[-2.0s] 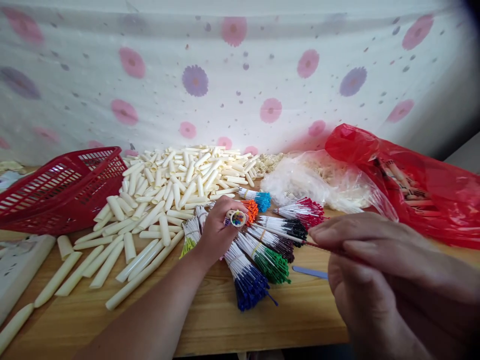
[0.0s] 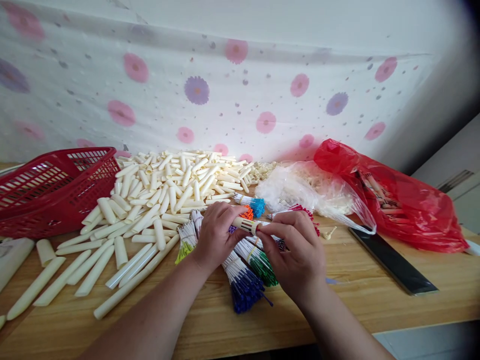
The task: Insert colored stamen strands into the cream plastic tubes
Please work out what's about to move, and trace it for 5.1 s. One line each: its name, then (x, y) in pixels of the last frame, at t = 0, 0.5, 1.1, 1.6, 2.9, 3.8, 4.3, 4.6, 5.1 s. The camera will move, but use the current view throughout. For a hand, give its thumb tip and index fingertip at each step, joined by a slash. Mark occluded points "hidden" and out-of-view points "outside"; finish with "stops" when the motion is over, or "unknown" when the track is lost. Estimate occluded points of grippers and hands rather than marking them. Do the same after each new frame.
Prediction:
cream slotted tube with multicolored stamens: (245, 224) (247, 218) (221, 210) (208, 210) (215, 218) (205, 218) (209, 221) (211, 223) (216, 225)
small cream plastic plug: hidden hidden hidden hidden hidden hidden hidden (308, 207) (243, 214)
left hand: (252, 231)/(249, 212) (247, 227)/(244, 211) (239, 212)/(234, 221) (226, 205)/(226, 215) (235, 210)/(233, 218) (231, 209)/(226, 218) unknown
right hand: (265, 230)/(261, 231) (265, 226)/(255, 223) (292, 219)/(283, 213) (266, 202)/(261, 202) (273, 202)/(274, 197) (305, 182)/(305, 180) (331, 234)/(327, 232) (316, 204)/(312, 207) (254, 213)/(255, 220)

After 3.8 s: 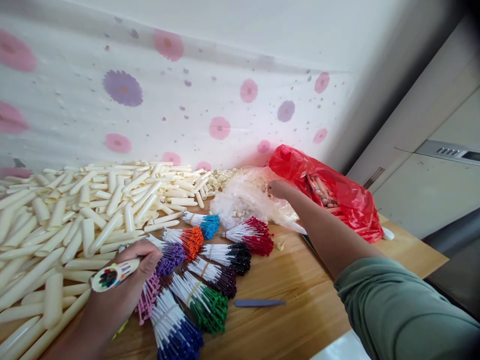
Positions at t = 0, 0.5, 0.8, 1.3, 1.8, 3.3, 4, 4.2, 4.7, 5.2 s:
cream slotted tube with multicolored stamens: (116, 274) (121, 277) (124, 279) (122, 289) (164, 263) (167, 271) (172, 267) (171, 267) (174, 270) (175, 266)
small cream plastic plug: hidden hidden (249, 236) (161, 266) (181, 252) (185, 264) stops
right hand: (263, 191)/(263, 188) (284, 248)/(281, 245) (255, 232)/(255, 234) (172, 267)/(182, 268) (199, 237)/(200, 229) (186, 256)/(196, 266) (189, 253)/(197, 262) (190, 255)/(196, 265) stops

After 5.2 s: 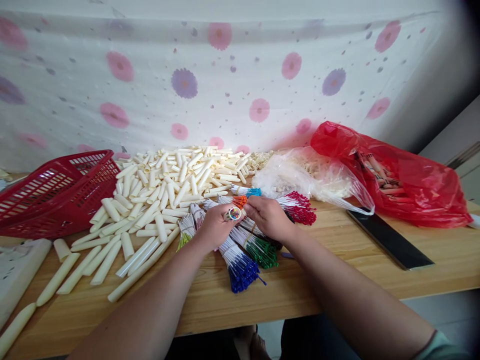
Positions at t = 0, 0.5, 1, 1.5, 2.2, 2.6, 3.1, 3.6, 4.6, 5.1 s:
cream slotted tube with multicolored stamens: (233, 213) (235, 216) (230, 212) (230, 216) (233, 212) (232, 214) (236, 215) (240, 212) (234, 212) (315, 170)
small cream plastic plug: (243, 212) (243, 211) (241, 210) (241, 210) (254, 206) (242, 213) (244, 208) (245, 203) (239, 199) hidden
left hand: (243, 213)/(234, 224) (234, 215)/(235, 222) (239, 211)/(236, 221) (239, 211)/(235, 221) (232, 213)/(235, 219) (234, 215)/(236, 222) (242, 217)/(241, 218) (250, 219)/(246, 225) (253, 221)/(241, 228) (239, 204)/(236, 209)
right hand: (244, 206)/(249, 216) (243, 203)/(249, 213) (244, 203)/(248, 213) (244, 204)/(244, 211) (258, 215)/(254, 203) (245, 223)/(238, 210) (249, 209)/(239, 205) (248, 201)/(243, 202) (246, 207)/(236, 191) (335, 163)/(336, 161)

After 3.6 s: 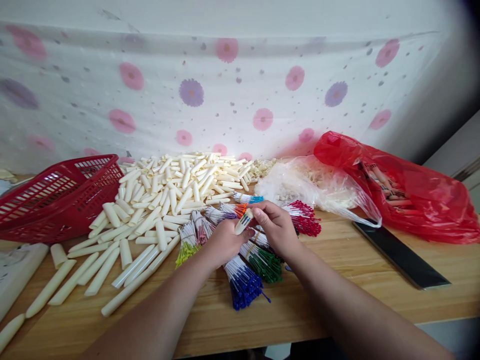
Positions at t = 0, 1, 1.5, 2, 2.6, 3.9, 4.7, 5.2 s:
cream slotted tube with multicolored stamens: (244, 222) (237, 221) (321, 181) (371, 170) hidden hidden hidden hidden
left hand: (254, 230)/(249, 236) (258, 232)/(245, 239) (243, 213)/(240, 219) (244, 217)/(240, 225) (236, 215)/(235, 227) (243, 213)/(238, 207) (244, 219)/(244, 208) (245, 221)/(248, 216)
right hand: (253, 211)/(247, 212) (251, 217)/(241, 201) (342, 174)/(341, 172) (373, 155)/(377, 151) (242, 186)/(244, 181) (239, 220)/(238, 215) (251, 210)/(252, 197) (252, 217)/(257, 209)

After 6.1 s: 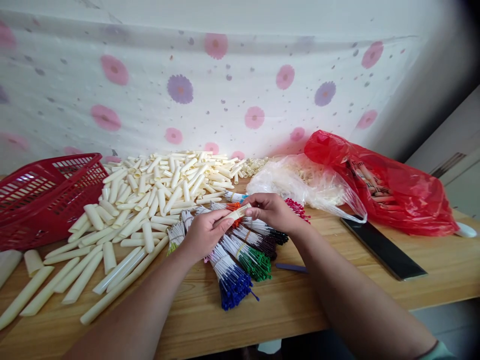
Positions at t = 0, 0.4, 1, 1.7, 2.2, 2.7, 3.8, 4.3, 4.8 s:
cream slotted tube: (235, 214) (235, 217) (245, 232) (249, 233) (239, 231) (234, 218) (239, 235) (159, 179) (184, 194)
left hand: (234, 220)/(239, 216) (237, 220)/(240, 222) (247, 235)/(248, 236) (246, 236)/(244, 245) (245, 232)/(243, 238) (237, 220)/(237, 224) (240, 232)/(234, 246) (165, 183)/(174, 196) (191, 195)/(189, 204)
right hand: (245, 212)/(243, 211) (244, 211)/(244, 214) (258, 195)/(239, 187) (255, 196)/(236, 189) (248, 193)/(238, 197) (241, 211)/(254, 219) (245, 222)/(255, 233) (193, 237)/(200, 241) (189, 251)/(193, 252)

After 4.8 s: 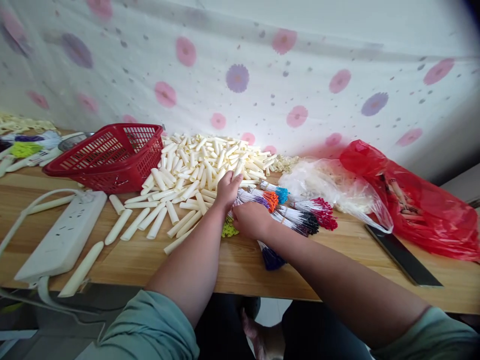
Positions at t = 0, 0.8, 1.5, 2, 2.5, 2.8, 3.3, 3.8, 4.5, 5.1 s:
cream slotted tube: (237, 173) (261, 190) (263, 197) (263, 198) (272, 193) (272, 192) (272, 191) (274, 192) (279, 189) (282, 191)
yellow-tipped stamen strand: hidden (298, 187) (297, 197) (296, 199) (294, 194) (292, 190) (295, 189) (297, 191) hidden hidden
left hand: (243, 175)/(239, 182) (272, 194)/(260, 195) (274, 197)/(262, 201) (273, 199)/(262, 203) (279, 201)/(268, 193) (277, 196)/(267, 192) (276, 194)/(268, 191) (277, 196)/(270, 191) (274, 193)/(275, 185) (282, 199)/(281, 190)
right hand: (238, 219)/(238, 222) (319, 190)/(316, 194) (309, 205)/(307, 214) (309, 203)/(304, 212) (301, 195)/(297, 199) (296, 191)/(293, 193) (298, 192)/(292, 187) (302, 193)/(296, 191) (295, 193)/(295, 194) (302, 196)/(300, 198)

